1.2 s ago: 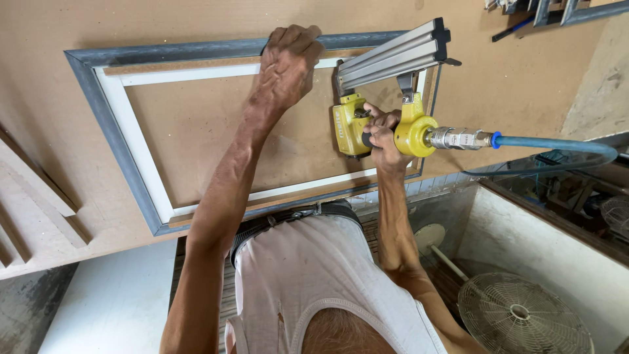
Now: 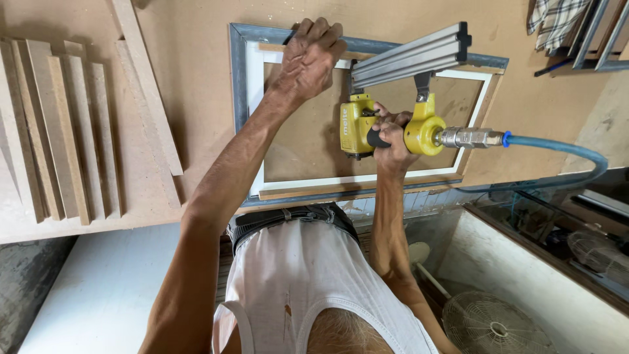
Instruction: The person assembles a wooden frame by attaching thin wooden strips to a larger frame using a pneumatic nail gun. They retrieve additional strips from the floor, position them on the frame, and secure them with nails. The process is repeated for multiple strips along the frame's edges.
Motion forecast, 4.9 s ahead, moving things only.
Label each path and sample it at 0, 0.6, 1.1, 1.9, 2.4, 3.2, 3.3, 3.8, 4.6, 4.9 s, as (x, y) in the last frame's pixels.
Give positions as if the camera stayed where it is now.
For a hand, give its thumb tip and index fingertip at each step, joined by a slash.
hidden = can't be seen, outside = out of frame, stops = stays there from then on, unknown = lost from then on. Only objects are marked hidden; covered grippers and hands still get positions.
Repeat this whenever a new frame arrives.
yellow pneumatic nail gun: (393, 108) (406, 110) (394, 73) (395, 61) (363, 38) (333, 30) (333, 30) (320, 94) (322, 106) (435, 115)
short wooden strip: (148, 84) (148, 84) (175, 127) (246, 136) (246, 107) (251, 107) (253, 109) (244, 129) (240, 125) (245, 131)
left hand: (329, 56)/(335, 51) (330, 53)/(335, 43) (172, 69)/(149, 67) (237, 91)/(227, 79) (248, 85)/(237, 75) (261, 86)/(249, 83) (265, 82)/(249, 84) (262, 129)/(242, 127) (257, 137)/(244, 136) (237, 148)/(236, 139)
right hand: (387, 128)/(396, 126) (405, 127)/(418, 119) (399, 86)/(408, 75) (399, 77)/(405, 74) (378, 60)/(379, 54) (355, 60)/(360, 55) (359, 59)/(362, 53) (343, 120)/(349, 116) (347, 131)/(349, 129) (444, 135)/(450, 124)

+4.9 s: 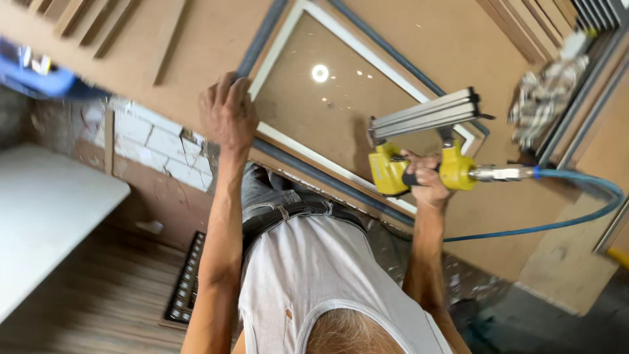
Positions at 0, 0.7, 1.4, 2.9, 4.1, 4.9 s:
yellow pneumatic nail gun: (421, 154) (482, 225) stops
gray and white picture frame: (349, 108) (358, 123) outside hidden hidden hidden
gray and white picture frame: hidden hidden outside outside (372, 85) (344, 111)
short wooden strip: (263, 57) (243, 56) outside hidden hidden hidden
left hand: (243, 92)/(247, 81) (243, 83)/(234, 71) outside (312, 125)/(316, 114) outside outside
right hand: (424, 173)/(432, 162) (420, 231)/(406, 227) outside (569, 46)/(562, 45) (393, 214)/(406, 193) (482, 236)/(482, 234)

